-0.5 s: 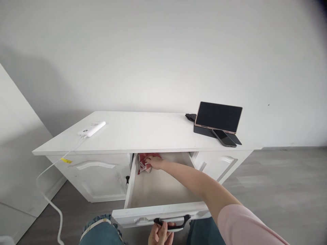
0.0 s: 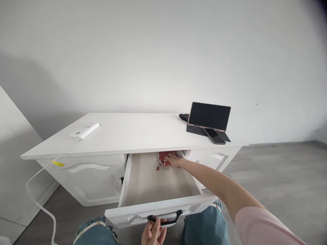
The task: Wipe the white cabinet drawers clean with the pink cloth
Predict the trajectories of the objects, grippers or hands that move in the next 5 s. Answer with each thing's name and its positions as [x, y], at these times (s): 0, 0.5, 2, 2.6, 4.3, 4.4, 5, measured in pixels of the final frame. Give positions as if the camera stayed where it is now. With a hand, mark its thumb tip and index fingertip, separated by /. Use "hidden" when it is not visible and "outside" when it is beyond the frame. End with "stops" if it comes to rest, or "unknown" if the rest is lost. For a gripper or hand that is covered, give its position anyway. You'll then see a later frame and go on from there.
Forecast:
pink cloth: [165, 161] hidden [159, 165] [208, 171] [153, 185] [166, 182] [187, 185]
white drawer with black handle: [162, 211] [163, 211] [164, 209] [159, 183] hidden [160, 182] [159, 182]
left hand: [161, 216]/[157, 220] [159, 217]/[157, 219] [159, 215]/[158, 219] [156, 189]/[156, 193] unknown

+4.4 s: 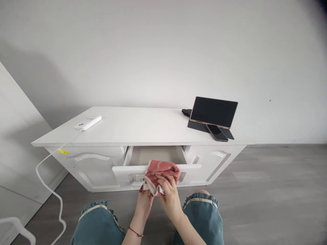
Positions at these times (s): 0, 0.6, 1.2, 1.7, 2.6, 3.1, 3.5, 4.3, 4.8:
pink cloth: [161, 175] [183, 179] [165, 189] [128, 195] [171, 184] [194, 178] [183, 186] [162, 218] [161, 217]
white drawer with black handle: [156, 175] [156, 174] [157, 175] [158, 175] [158, 174] [157, 174] [157, 171] [156, 161] [156, 154]
left hand: [153, 183]/[151, 180] [152, 181]/[151, 182] [153, 180]/[153, 184] [132, 212]/[133, 212] [151, 192]/[149, 188] [153, 180]/[151, 186] [154, 177]/[152, 181] [154, 165]/[151, 170] [154, 157]/[151, 161]
right hand: [163, 190]/[155, 181] [180, 187]/[179, 180] [162, 187]/[166, 183] [135, 183]/[133, 189] unknown

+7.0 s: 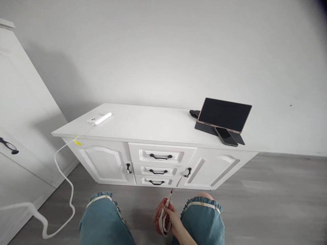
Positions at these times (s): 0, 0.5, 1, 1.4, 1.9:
pink cloth: [163, 217] [164, 216] [166, 212] [170, 210] hidden
right hand: [163, 205]/[164, 204] [164, 205]/[165, 204] [168, 202]/[169, 200] [172, 201]/[172, 199] unknown

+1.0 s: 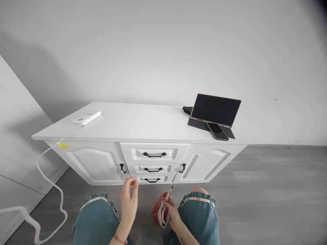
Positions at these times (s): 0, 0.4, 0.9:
left hand: [138, 182]/[139, 186] [153, 173]/[152, 170] [151, 172]/[150, 172]

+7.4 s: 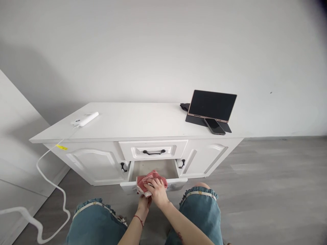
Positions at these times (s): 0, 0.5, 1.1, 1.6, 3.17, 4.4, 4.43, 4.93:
pink cloth: [151, 182] [168, 180] [177, 180] [178, 188] [131, 192] [172, 194] [173, 193] [170, 189]
right hand: [147, 189]/[142, 183] [169, 189]/[163, 184] [177, 192]/[175, 182] [174, 193]/[177, 186] [130, 199]/[128, 196] [169, 199]/[165, 195] [171, 199]/[166, 195] [173, 194]/[166, 189]

